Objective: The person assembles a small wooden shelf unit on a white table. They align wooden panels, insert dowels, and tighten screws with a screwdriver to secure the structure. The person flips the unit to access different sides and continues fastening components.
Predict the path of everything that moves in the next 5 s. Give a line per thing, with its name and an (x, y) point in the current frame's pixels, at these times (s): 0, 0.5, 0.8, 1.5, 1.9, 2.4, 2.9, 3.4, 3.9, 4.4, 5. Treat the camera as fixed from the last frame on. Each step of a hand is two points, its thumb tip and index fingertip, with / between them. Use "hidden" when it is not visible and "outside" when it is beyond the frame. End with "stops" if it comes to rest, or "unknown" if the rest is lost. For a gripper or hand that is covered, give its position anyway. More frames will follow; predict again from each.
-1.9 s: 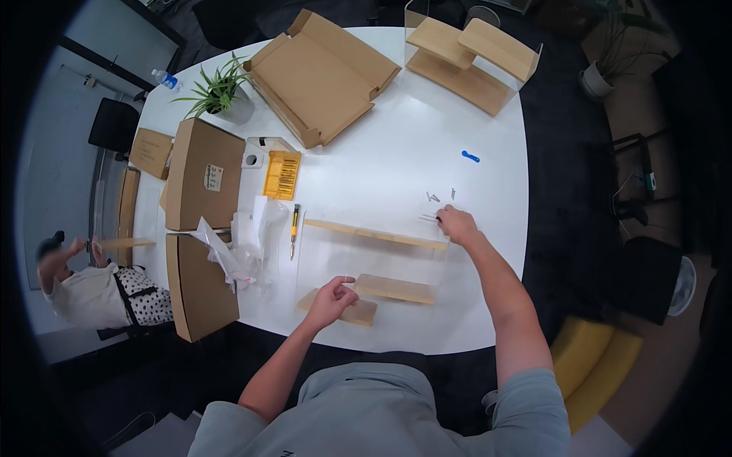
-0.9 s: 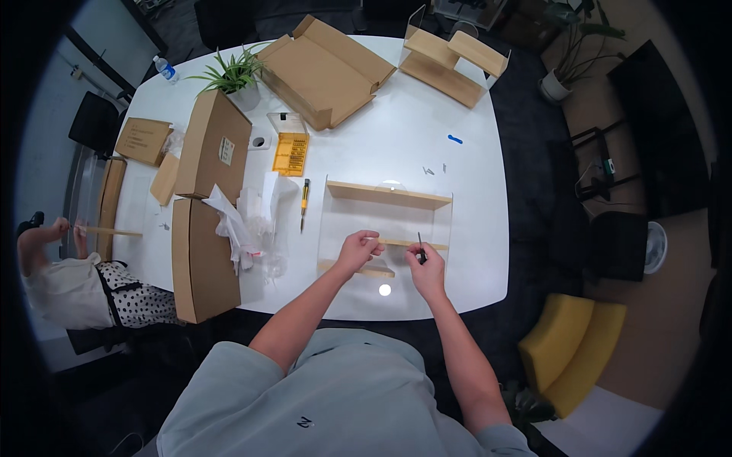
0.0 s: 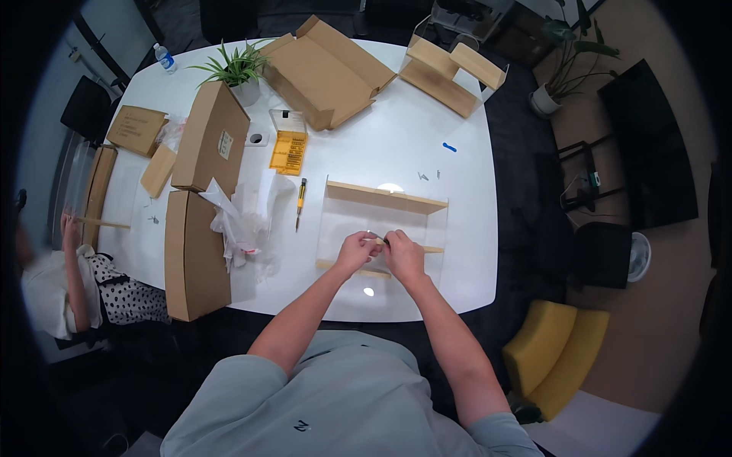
small black-handled screwdriver: (382, 240) (385, 236) (400, 235) (397, 230) (405, 232) (402, 246) (395, 243) stops
left hand: (374, 242)/(377, 239) (373, 248)/(375, 237) (384, 248)/(386, 241) (382, 246)/(382, 243) (383, 245)/(383, 243) (385, 246)/(385, 244) (385, 246)/(386, 245) (385, 245)/(388, 235) (387, 240)/(390, 242) stops
right hand: (386, 246)/(389, 243) (385, 242)/(393, 244) (389, 241)/(397, 242) (380, 246)/(396, 248) (399, 241)/(410, 245) (415, 253)/(416, 255) (403, 245)/(406, 246) (405, 244)/(409, 246) (403, 243)/(410, 242) (400, 249)/(403, 245) (404, 248)/(409, 242)

